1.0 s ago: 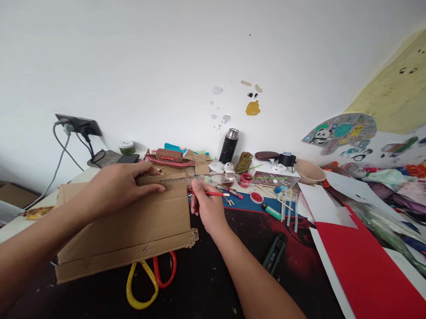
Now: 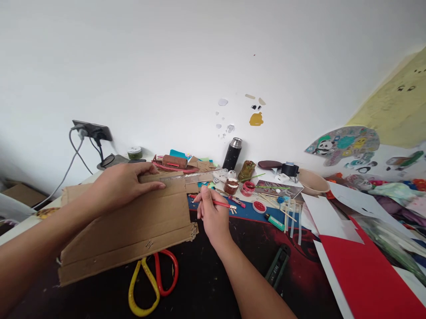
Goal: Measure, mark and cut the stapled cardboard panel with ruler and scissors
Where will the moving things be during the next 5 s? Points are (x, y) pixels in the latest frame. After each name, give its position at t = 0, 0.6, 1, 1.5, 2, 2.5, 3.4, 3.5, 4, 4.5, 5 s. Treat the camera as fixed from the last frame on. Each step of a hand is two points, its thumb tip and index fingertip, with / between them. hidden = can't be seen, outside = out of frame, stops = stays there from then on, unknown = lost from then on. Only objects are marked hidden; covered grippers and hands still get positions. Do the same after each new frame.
stapled cardboard panel: (130, 222) (130, 224) (130, 229) (131, 228) (129, 224) (134, 231) (138, 232) stops
clear plastic ruler: (186, 177) (187, 178) (190, 183) (189, 183) (188, 177) (197, 188) (196, 192) stops
red pencil with eraser: (214, 202) (214, 203) (214, 202) (214, 203) (219, 208) (204, 217) (209, 217) stops
left hand: (162, 180)/(155, 175) (162, 182)/(154, 177) (163, 187)/(156, 181) (163, 186)/(155, 181) (162, 182)/(151, 180) (171, 191)/(161, 189) (176, 193)/(167, 193) stops
right hand: (204, 183)/(196, 202) (202, 186)/(195, 205) (201, 184)/(194, 202) (202, 185)/(194, 203) (208, 188)/(196, 205) (193, 204)/(179, 210) (199, 197)/(182, 211) stops

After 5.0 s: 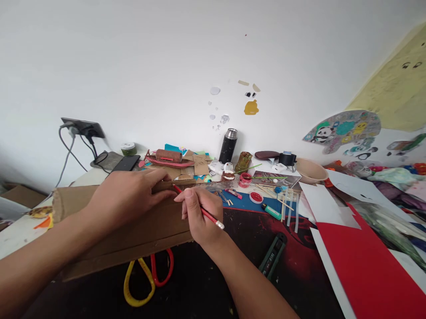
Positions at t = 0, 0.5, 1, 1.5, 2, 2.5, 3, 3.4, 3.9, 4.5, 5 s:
stapled cardboard panel: (129, 228) (129, 226) (128, 227) (129, 227) (129, 228) (129, 228) (130, 228) (129, 229) (130, 226) (111, 207) (117, 225)
clear plastic ruler: (190, 185) (190, 185) (190, 185) (190, 185) (190, 185) (190, 185) (191, 185) (191, 186) (193, 184) (167, 144) (184, 169)
red pencil with eraser: (200, 208) (200, 209) (201, 208) (200, 208) (200, 208) (199, 208) (201, 208) (200, 208) (204, 206) (212, 203) (216, 191)
left hand: (167, 187)/(160, 187) (167, 187)/(159, 187) (169, 188)/(158, 189) (168, 189)/(158, 189) (169, 189)/(159, 189) (167, 189)/(160, 189) (170, 189)/(160, 189) (168, 189)/(160, 190) (167, 187)/(157, 187) (137, 158)/(123, 157) (147, 177)/(137, 174)
right hand: (187, 189)/(173, 204) (188, 188)/(174, 206) (190, 190)/(175, 204) (187, 189)/(174, 205) (187, 188)/(174, 205) (186, 188)/(174, 207) (187, 188)/(174, 206) (187, 188)/(173, 205) (194, 188)/(178, 202) (202, 182)/(187, 200) (210, 173)/(195, 182)

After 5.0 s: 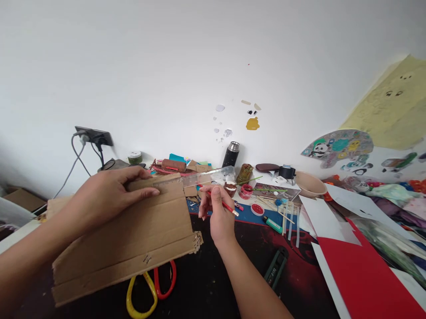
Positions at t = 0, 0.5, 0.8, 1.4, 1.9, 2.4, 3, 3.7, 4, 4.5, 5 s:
stapled cardboard panel: (126, 232) (146, 247) (151, 239) (173, 190) (199, 214) (188, 209) (179, 263) (176, 264) (177, 262) (196, 259) (196, 260)
clear plastic ruler: (191, 180) (203, 190) (214, 186) (224, 185) (217, 187) (202, 190) (195, 233) (193, 221) (192, 220) (198, 223) (200, 224)
red pencil with eraser: (221, 202) (226, 202) (231, 197) (238, 201) (231, 203) (218, 214) (224, 204) (199, 229) (202, 232) (207, 232) (207, 232)
red and yellow scissors: (152, 284) (152, 284) (152, 284) (152, 284) (152, 284) (152, 284) (152, 284) (152, 284) (152, 284) (147, 259) (130, 246)
left hand: (157, 186)/(146, 183) (171, 199)/(168, 195) (166, 196)/(164, 190) (155, 172)/(154, 169) (191, 193)/(191, 185) (172, 180)/(171, 182) (165, 217)/(161, 206) (135, 251)/(152, 242) (141, 261)/(152, 251) (146, 274)/(170, 264) (172, 274)/(184, 255)
right hand: (216, 185)/(201, 192) (211, 181)/(200, 196) (220, 177)/(214, 198) (232, 179)/(216, 191) (222, 179)/(210, 192) (203, 191)/(197, 206) (217, 185)/(203, 191) (185, 235)/(186, 223) (191, 230)/(188, 224) (199, 226)/(194, 224) (199, 228)/(193, 224)

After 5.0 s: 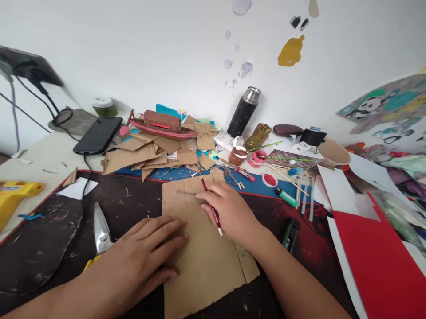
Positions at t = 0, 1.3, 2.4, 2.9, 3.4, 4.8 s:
stapled cardboard panel: (202, 241) (205, 234) (203, 233) (202, 231) stops
left hand: (173, 259)/(186, 237) (170, 279)/(200, 270) (192, 251)/(198, 220) (191, 252)/(196, 219) stops

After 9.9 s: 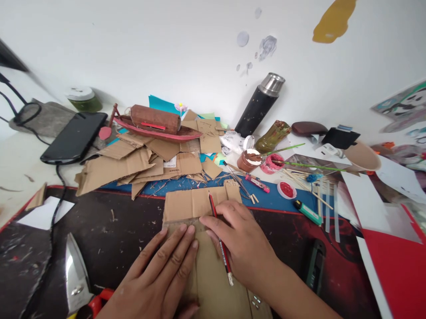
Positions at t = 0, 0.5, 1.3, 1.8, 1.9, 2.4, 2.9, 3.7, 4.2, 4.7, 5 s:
red pencil with eraser: (220, 238) (221, 238) (222, 219) (216, 221) (216, 222) (215, 223) stops
left hand: (192, 292)/(199, 248) (192, 290)/(199, 246) (207, 299)/(207, 240) (208, 301)/(203, 238) (208, 301)/(202, 238) (207, 302)/(204, 239) (206, 301)/(204, 239) (204, 297)/(205, 239) (206, 299)/(205, 239) (204, 294)/(203, 237) (206, 297)/(204, 237)
right hand: (211, 227)/(200, 221) (211, 226)/(200, 222) (202, 208)/(194, 232) (195, 212)/(189, 234) (194, 213)/(190, 235) (194, 214)/(189, 236) (192, 214)/(185, 232) (191, 214)/(189, 238) (192, 214)/(188, 236) (193, 214)/(187, 235) (192, 215)/(189, 238)

